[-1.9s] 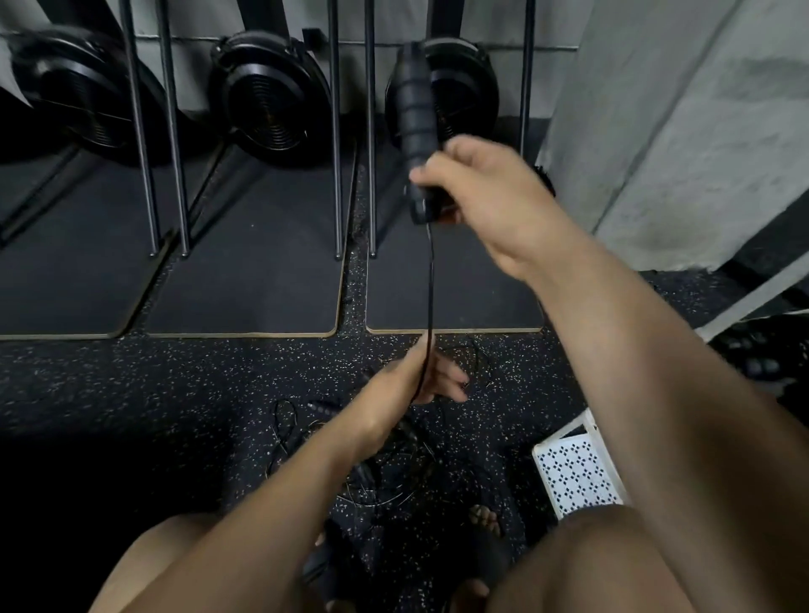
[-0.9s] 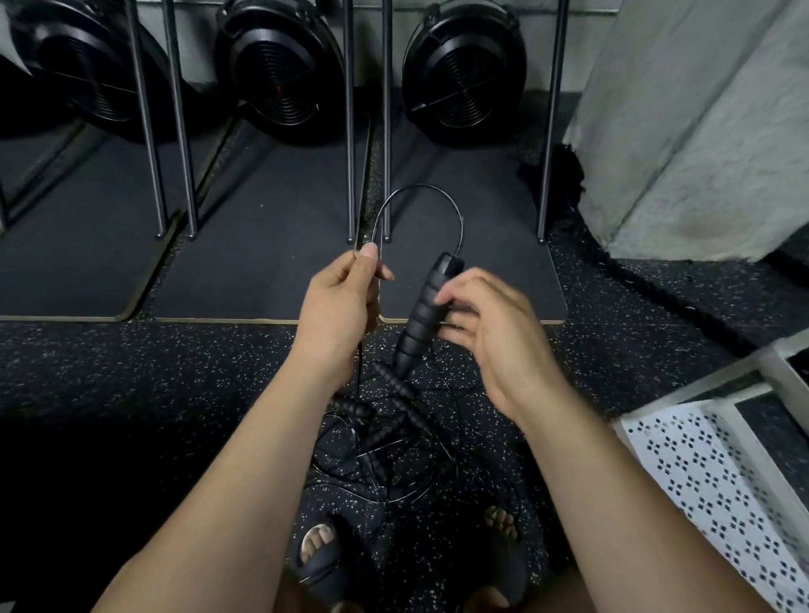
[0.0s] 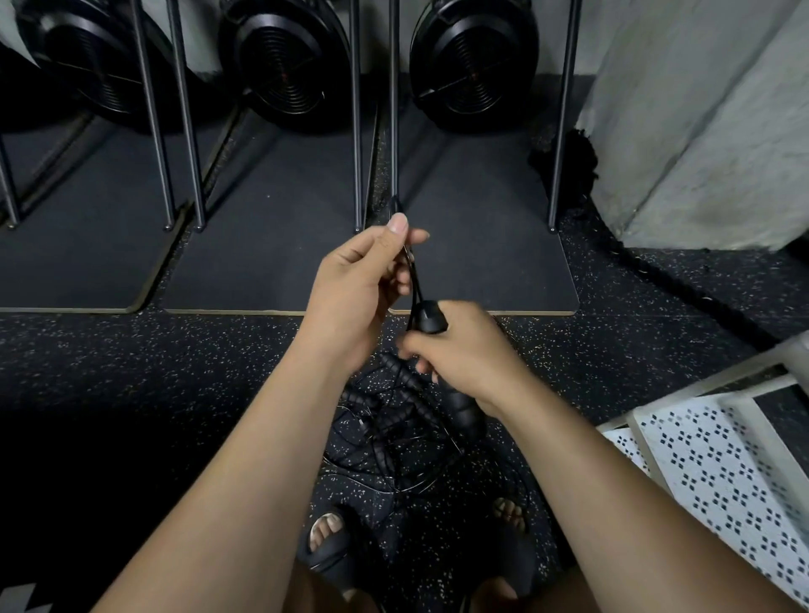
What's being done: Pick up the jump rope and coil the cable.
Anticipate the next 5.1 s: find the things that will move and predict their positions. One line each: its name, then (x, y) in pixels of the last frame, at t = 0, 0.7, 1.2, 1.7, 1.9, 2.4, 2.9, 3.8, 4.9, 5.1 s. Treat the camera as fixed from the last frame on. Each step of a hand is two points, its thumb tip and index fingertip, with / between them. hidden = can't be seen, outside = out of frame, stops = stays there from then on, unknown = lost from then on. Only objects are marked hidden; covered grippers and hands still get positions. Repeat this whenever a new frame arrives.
black jump rope with foam handles: (432, 324) (544, 302) (570, 307) (484, 377) (445, 354) (494, 359) (560, 309) (454, 327) (567, 303) (538, 334)
left hand: (401, 226)/(419, 243) (462, 344)/(479, 345) (472, 368)/(477, 379) (452, 277)/(448, 284) (431, 255)/(432, 258) (420, 292)/(428, 295) (493, 371)/(498, 364) (457, 275)/(453, 281) (463, 332)/(462, 352) (460, 308)/(454, 329)
right hand: (405, 342)/(411, 344) (514, 233)/(518, 240) (554, 242)/(554, 234) (443, 362)/(443, 355) (426, 389)/(427, 384) (452, 323)/(451, 328) (535, 245)/(545, 248) (433, 351)/(430, 351) (557, 224)/(558, 229) (496, 278)/(496, 275)

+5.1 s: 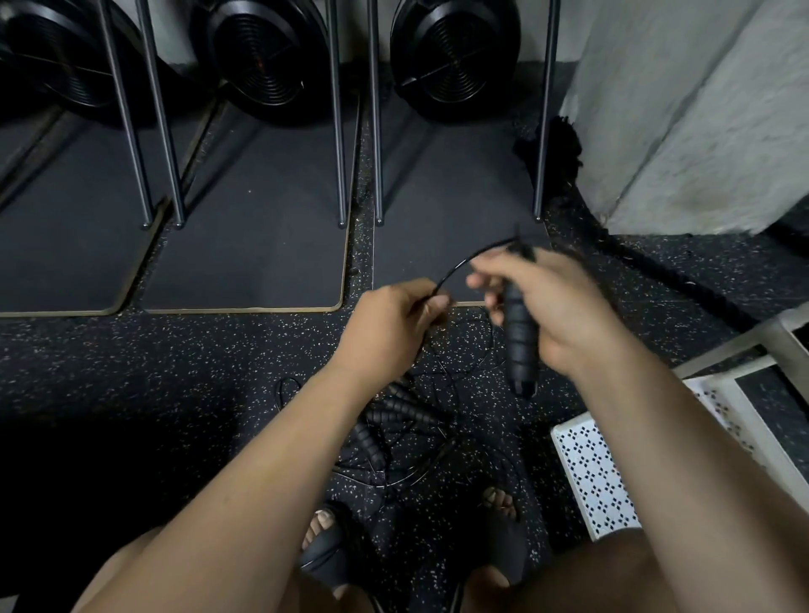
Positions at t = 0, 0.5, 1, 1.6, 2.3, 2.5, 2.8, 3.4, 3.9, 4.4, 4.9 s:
black jump rope with foam handles: (520, 322) (500, 324) (543, 299) (436, 324) (510, 311) (537, 295) (535, 303) (436, 323) (501, 324) (534, 299) (480, 370)
left hand: (441, 298)/(435, 320) (447, 322)/(447, 332) (441, 344)/(450, 355) (422, 255)/(423, 254) (448, 321)/(471, 325) (451, 338)/(463, 343) (445, 320)/(449, 335) (414, 253)/(418, 263) (434, 304)/(450, 303) (447, 347)/(460, 353) (421, 262)/(417, 271)
right hand: (476, 266)/(476, 263) (452, 265)/(459, 267) (521, 222)/(518, 219) (415, 348)/(413, 346) (472, 248)/(481, 254) (515, 217)/(525, 222) (507, 232)/(504, 230) (415, 349)/(417, 347) (456, 267)/(461, 272) (512, 228)/(513, 228) (433, 359)/(421, 349)

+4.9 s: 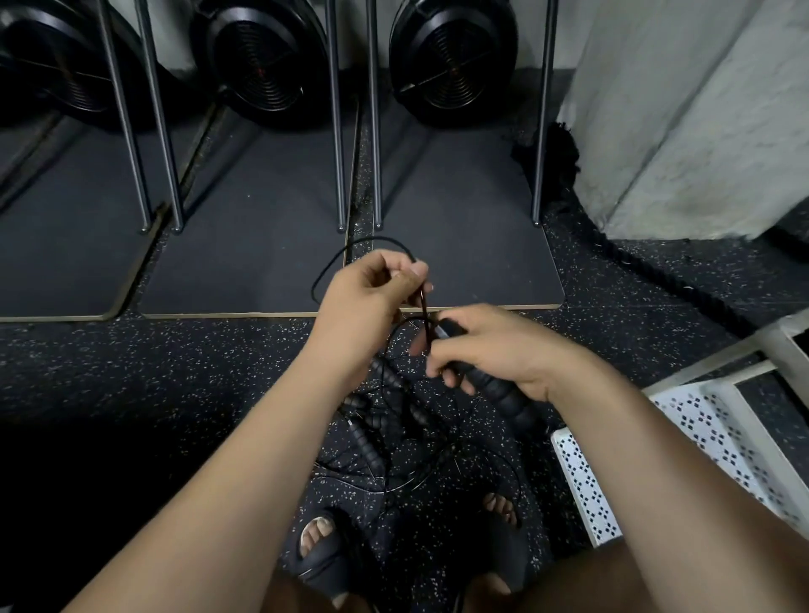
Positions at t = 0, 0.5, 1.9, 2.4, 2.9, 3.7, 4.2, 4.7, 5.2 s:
black jump rope with foam handles: (480, 377) (446, 320) (533, 304) (470, 322) (455, 304) (535, 311) (436, 345) (407, 350) (390, 330)
left hand: (421, 269)/(417, 278) (408, 257)/(400, 266) (446, 358)/(461, 363) (431, 290)/(424, 302) (395, 257)/(414, 272) (470, 327)/(478, 345) (391, 252)/(408, 267) (359, 241)/(378, 257) (339, 238)/(359, 256)
right hand: (433, 366)/(421, 356) (427, 344)/(429, 340) (504, 223)/(527, 232) (450, 348)/(449, 340) (433, 319)/(433, 320) (517, 239)/(523, 239) (428, 295)/(440, 271) (401, 313)/(401, 284) (350, 380)/(384, 311)

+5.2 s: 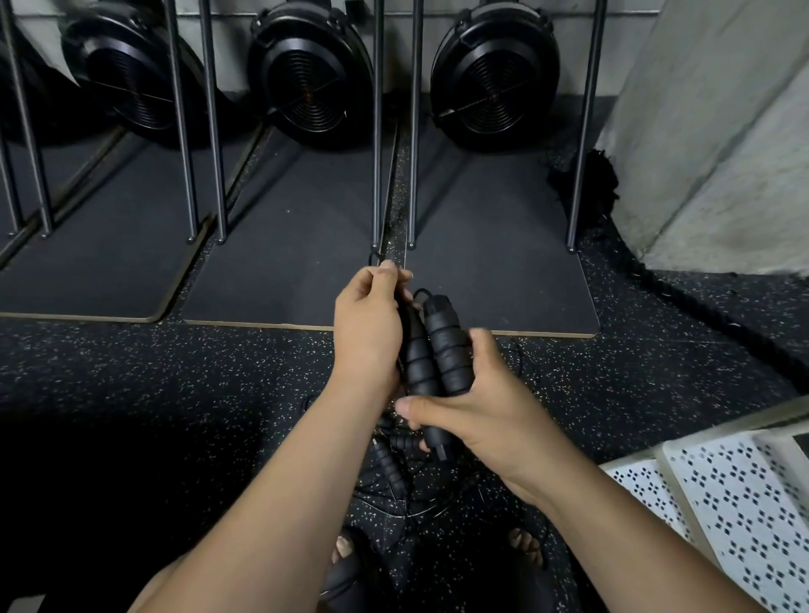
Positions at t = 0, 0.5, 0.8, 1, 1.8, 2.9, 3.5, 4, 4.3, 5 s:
black jump rope with foam handles: (436, 360) (461, 349) (520, 282) (538, 282) (477, 418) (472, 429) (545, 288) (486, 426) (464, 428) (525, 303)
left hand: (390, 266)/(408, 284) (381, 235)/(428, 265) (470, 308)/(488, 338) (498, 338)/(516, 373) (486, 323)/(487, 342) (476, 301)/(495, 319) (484, 309)/(480, 307) (495, 337)/(491, 341) (497, 310)/(510, 341) (489, 326)/(488, 319)
right hand: (397, 410)/(431, 341) (454, 430)/(445, 371) (485, 343)/(500, 276) (508, 324)/(515, 267) (525, 491)/(479, 442) (523, 491)/(467, 429) (517, 319)/(551, 295) (515, 480)/(504, 431) (525, 503)/(462, 426) (510, 348)/(541, 311)

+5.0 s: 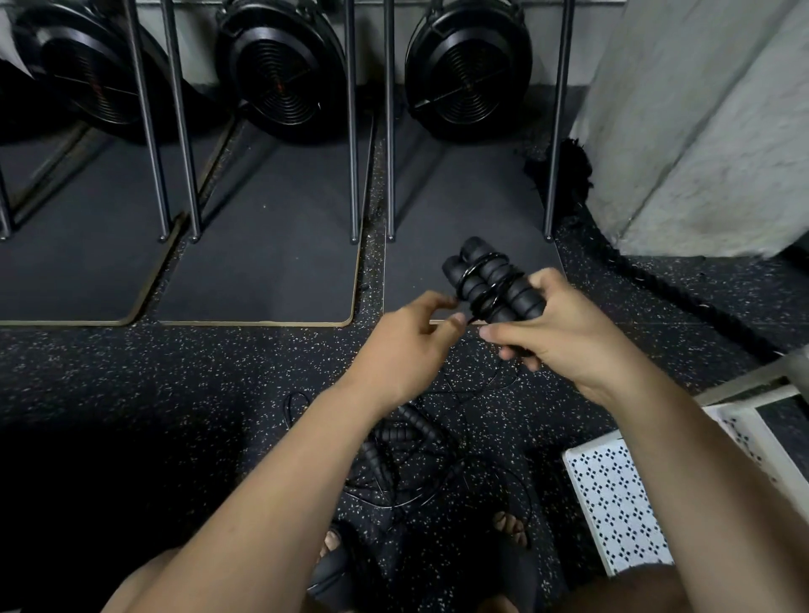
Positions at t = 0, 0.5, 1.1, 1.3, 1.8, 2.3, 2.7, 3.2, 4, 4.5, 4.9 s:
black jump rope with foam handles: (496, 288) (454, 417) (471, 272) (502, 262) (463, 405) (464, 331) (481, 262) (441, 277) (449, 284) (470, 286) (513, 273)
left hand: (460, 312)/(460, 305) (468, 329)/(466, 319) (455, 301)/(449, 345) (474, 326)/(474, 333) (471, 343)/(468, 322) (415, 344)/(427, 354) (463, 306)/(461, 309) (478, 281)/(455, 308) (472, 278)/(469, 329) (465, 307)/(457, 340) (461, 317)/(470, 303)
right hand: (482, 333)/(512, 295) (492, 459)/(474, 406) (491, 340)/(471, 295) (492, 306)/(505, 279) (498, 446)/(480, 395) (509, 399)/(454, 328) (486, 308)/(483, 282) (471, 331)/(477, 297) (460, 322)/(452, 296) (459, 342)/(456, 306) (489, 296)/(475, 295)

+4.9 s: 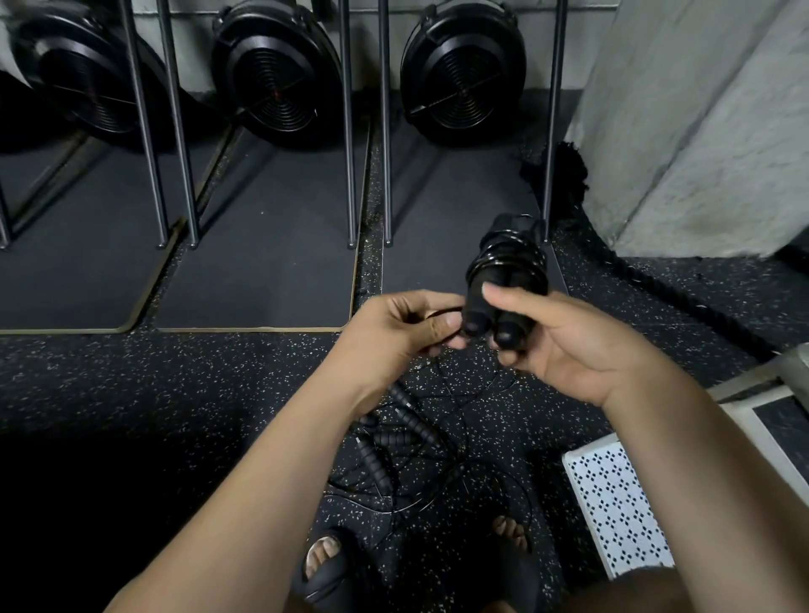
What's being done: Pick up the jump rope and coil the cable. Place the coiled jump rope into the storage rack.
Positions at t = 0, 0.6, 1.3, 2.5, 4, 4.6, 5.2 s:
black jump rope with foam handles: (506, 278) (482, 274) (451, 302) (426, 335) (519, 321) (709, 465) (745, 460)
left hand: (455, 322)/(463, 308) (431, 316)/(433, 296) (401, 301)/(406, 275) (407, 250)/(427, 300) (492, 279)/(488, 279) (703, 421)/(695, 418) (706, 454)/(712, 442)
right hand: (482, 301)/(469, 300) (449, 313)/(475, 275) (434, 354)/(434, 309) (427, 364)/(414, 316) (531, 323)/(509, 318) (723, 459)/(706, 443) (757, 445)/(756, 468)

